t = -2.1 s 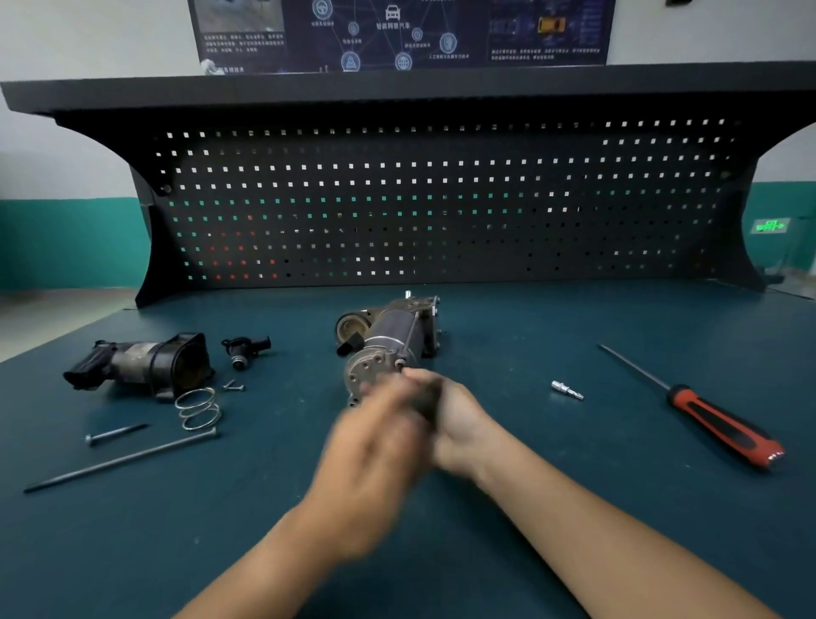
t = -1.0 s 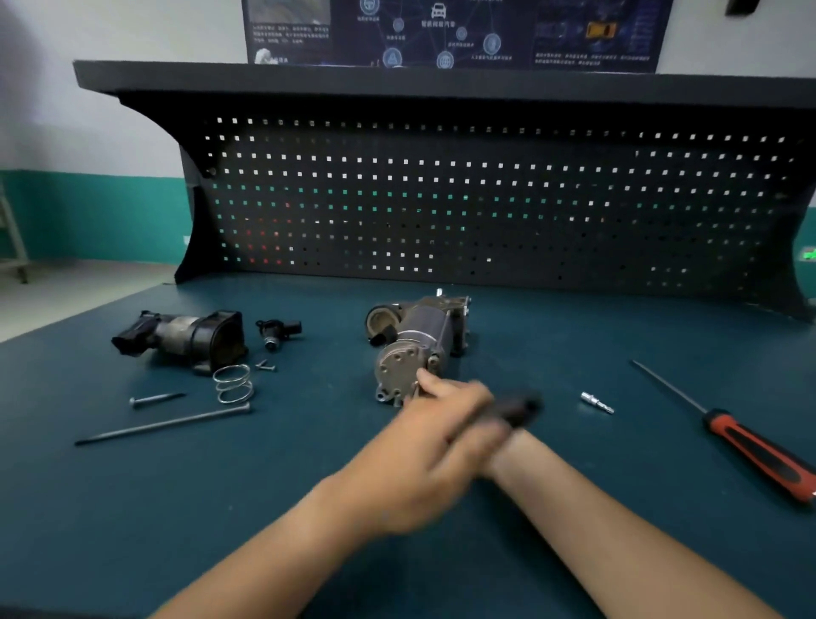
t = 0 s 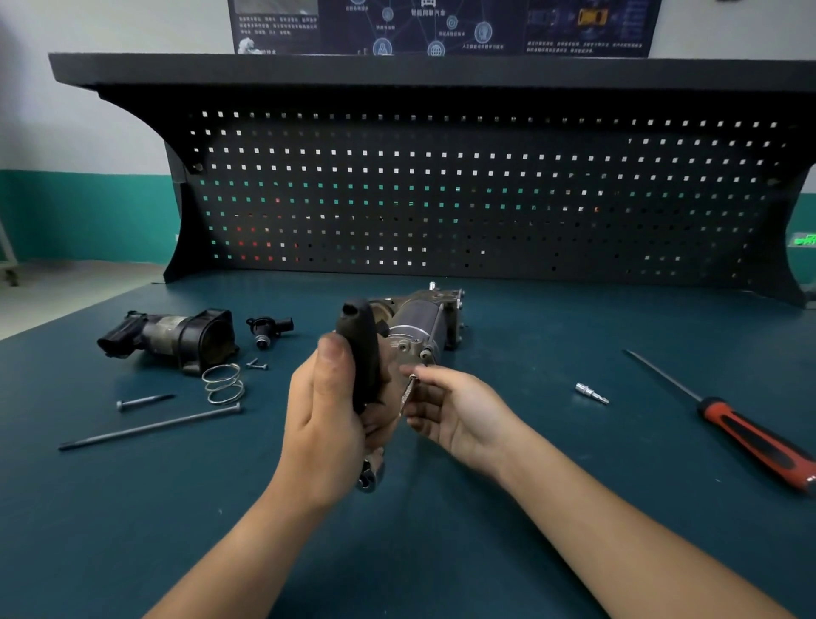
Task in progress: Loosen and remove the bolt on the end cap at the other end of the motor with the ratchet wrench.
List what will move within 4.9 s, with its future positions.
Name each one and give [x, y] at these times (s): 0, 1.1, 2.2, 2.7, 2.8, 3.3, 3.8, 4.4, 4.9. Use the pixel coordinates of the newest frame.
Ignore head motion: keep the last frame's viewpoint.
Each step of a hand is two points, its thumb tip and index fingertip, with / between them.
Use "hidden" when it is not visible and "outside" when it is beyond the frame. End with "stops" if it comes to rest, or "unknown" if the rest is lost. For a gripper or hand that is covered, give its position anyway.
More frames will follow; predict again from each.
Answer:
ratchet wrench with black handle and extension bit: [366, 402] [330, 364] [414, 452] [470, 482] [454, 496] [456, 474] [324, 381] [318, 387] [365, 388]
left hand: [334, 338]/[393, 383] [253, 259]/[316, 301] [448, 426]/[448, 459] [550, 491]/[542, 471] [530, 497]/[539, 479] [504, 487]/[513, 489] [272, 285]/[340, 341] [269, 296]/[335, 340] [306, 285]/[387, 350]

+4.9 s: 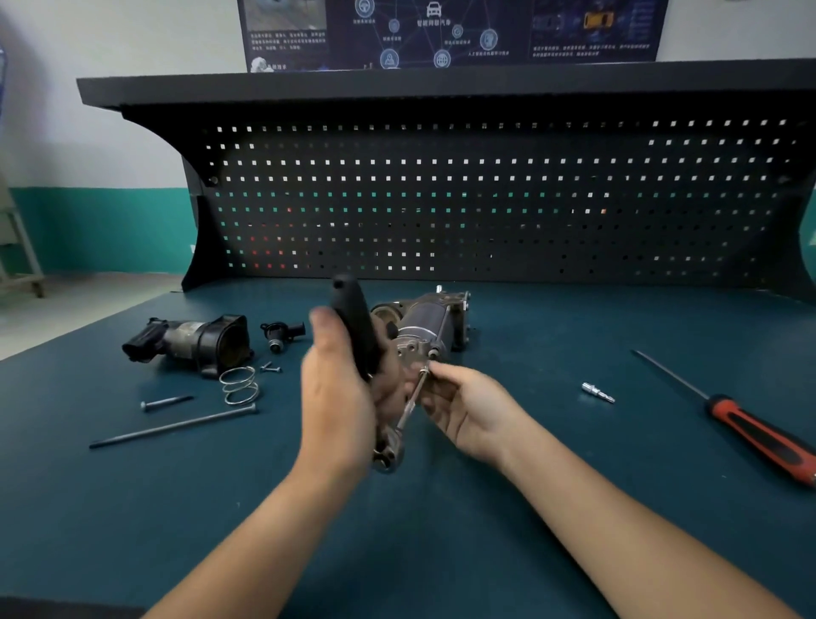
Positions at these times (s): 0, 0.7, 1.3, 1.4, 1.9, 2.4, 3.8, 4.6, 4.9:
ratchet wrench with black handle and extension bit: [371, 383] [349, 371] [342, 338] [393, 364] [351, 352] [421, 414] [319, 363] [423, 402] [419, 401]
left hand: [316, 289]/[392, 348] [285, 272]/[355, 318] [279, 242]/[343, 287] [427, 292]/[426, 363] [279, 255]/[351, 299] [445, 347]/[471, 401] [246, 284]/[310, 312] [449, 354]/[450, 391] [426, 342]/[456, 381]
right hand: [423, 367]/[414, 371] [421, 364]/[410, 371] [422, 362]/[411, 369] [414, 337]/[406, 361] [422, 364]/[407, 365] [417, 360]/[404, 369] [422, 361]/[402, 365] [415, 366]/[401, 374] [420, 368]/[406, 376]

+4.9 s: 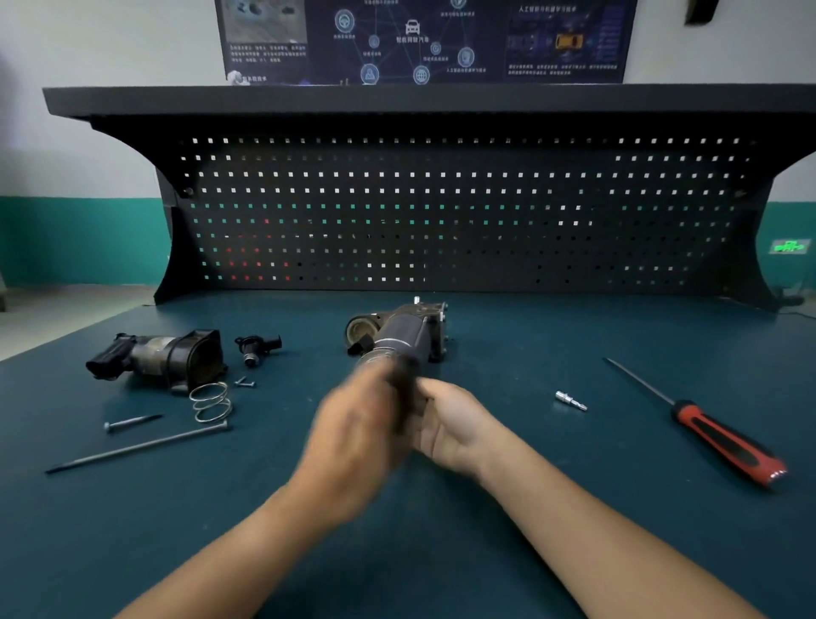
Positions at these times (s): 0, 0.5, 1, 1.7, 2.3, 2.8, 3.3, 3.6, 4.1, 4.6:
ratchet wrench with black handle and extension bit: [386, 415] [415, 507] [324, 396] [329, 403] [341, 415] [329, 378] [329, 386] [449, 485] [391, 425] [316, 402]
left hand: [393, 356]/[424, 394] [480, 520]/[458, 497] [323, 306]/[353, 376] [275, 318]/[348, 373] [295, 361]/[375, 388] [296, 289]/[349, 359] [254, 295]/[336, 342] [516, 503]/[489, 483] [441, 397]/[439, 394] [273, 332]/[311, 355]

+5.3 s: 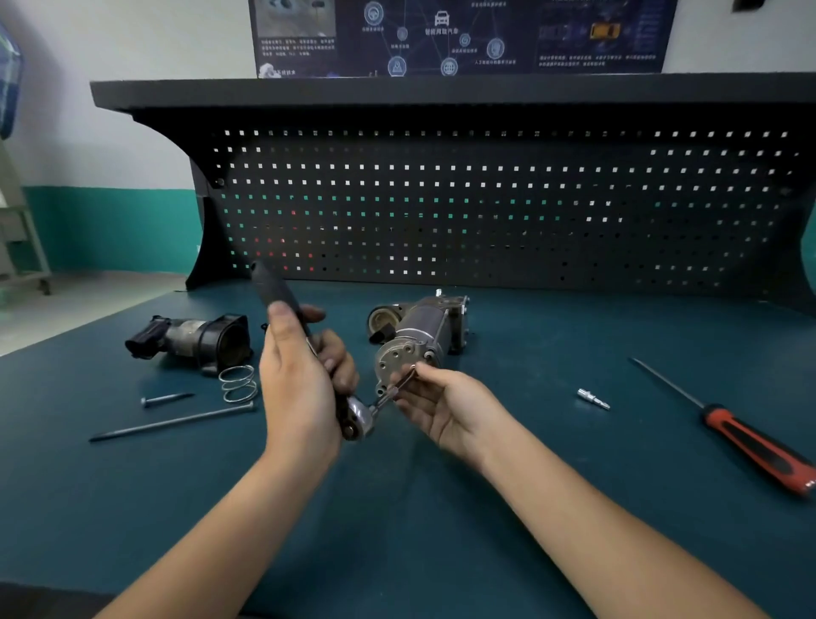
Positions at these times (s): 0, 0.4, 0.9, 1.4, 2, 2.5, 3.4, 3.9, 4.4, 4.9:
ratchet wrench with black handle and extension bit: [318, 357] [406, 400] [446, 465] [458, 469] [429, 438] [473, 479] [401, 361] [375, 347] [337, 346] [457, 442]
left hand: [276, 297]/[323, 318] [439, 378]/[434, 394] [483, 472]/[474, 452] [485, 478]/[464, 447] [459, 444]/[446, 428] [530, 516]/[497, 466] [423, 322]/[421, 351] [351, 276]/[381, 325] [302, 279]/[345, 321] [504, 445]/[484, 440]
right hand: [410, 371]/[400, 376] [415, 367]/[405, 377] [410, 369]/[404, 383] [411, 365]/[402, 385] [409, 368]/[401, 380] [415, 369]/[415, 385] [418, 365]/[416, 373] [421, 362]/[419, 370] [423, 366]/[413, 367] [417, 373]/[415, 383]

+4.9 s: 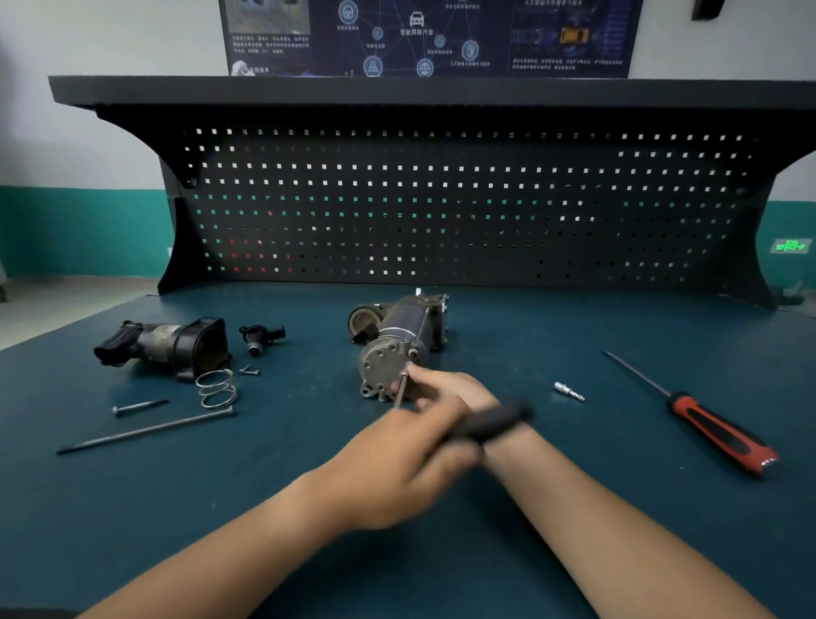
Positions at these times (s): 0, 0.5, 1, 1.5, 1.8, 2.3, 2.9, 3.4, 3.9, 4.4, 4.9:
ratchet wrench with black handle and extension bit: [440, 437] [458, 475] [462, 476] [377, 347] [447, 455] [455, 430] [397, 365] [386, 392] [428, 475] [451, 493] [444, 463]
left hand: [484, 437]/[465, 434] [508, 496]/[479, 461] [505, 489]/[477, 455] [387, 289]/[400, 337] [492, 464]/[473, 439] [510, 432]/[483, 452] [412, 339]/[416, 367] [437, 360]/[423, 402] [469, 483]/[462, 470] [506, 520]/[477, 466] [484, 471]/[458, 452]
right hand: [399, 372]/[397, 382] [392, 363]/[394, 385] [401, 364]/[401, 375] [401, 364]/[397, 366] [403, 369]/[389, 371] [401, 363]/[380, 371] [407, 357]/[394, 362] [400, 358]/[388, 366] [399, 354]/[393, 369] [395, 359]/[395, 371] [391, 358]/[392, 374]

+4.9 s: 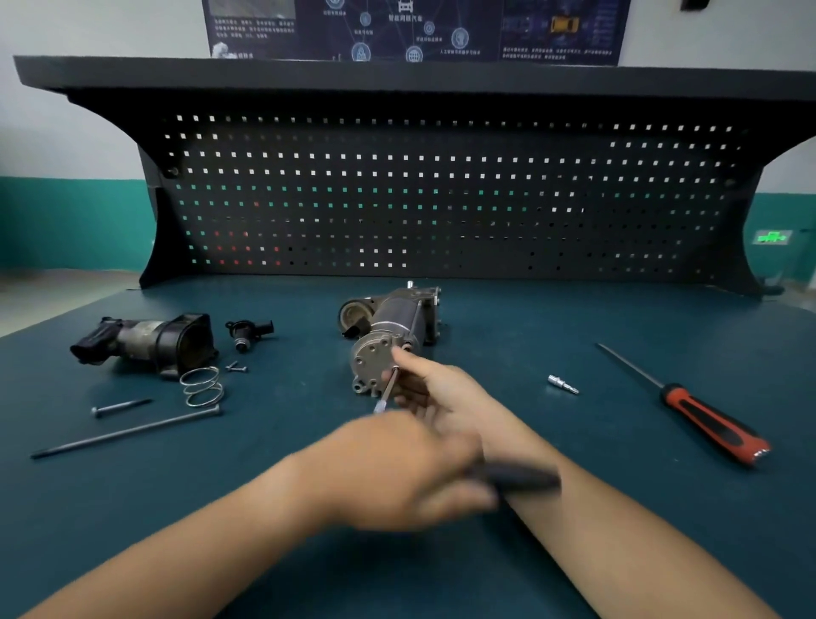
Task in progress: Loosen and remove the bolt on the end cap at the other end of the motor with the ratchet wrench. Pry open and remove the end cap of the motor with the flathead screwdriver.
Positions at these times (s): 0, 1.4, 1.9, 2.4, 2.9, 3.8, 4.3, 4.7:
ratchet wrench with black handle and extension bit: [440, 462] [423, 460] [335, 505] [325, 547] [295, 519] [299, 507] [320, 475] [350, 468]
long steel bolt: hidden hidden hidden [362, 388] [298, 400] [131, 427] [125, 430] [125, 430]
left hand: [481, 470]/[454, 450] [474, 480]/[445, 468] [377, 505]/[365, 512] [387, 563]/[336, 558] [339, 466]/[315, 453] [142, 436]/[152, 420] [413, 334]/[363, 312] [413, 339]/[374, 322]
right hand: [383, 353]/[385, 370] [399, 329]/[388, 353] [390, 343]/[384, 358] [349, 397]/[337, 412] [324, 475]/[317, 521] [268, 512]/[232, 464] [304, 470]/[303, 427] [381, 422]/[380, 396]

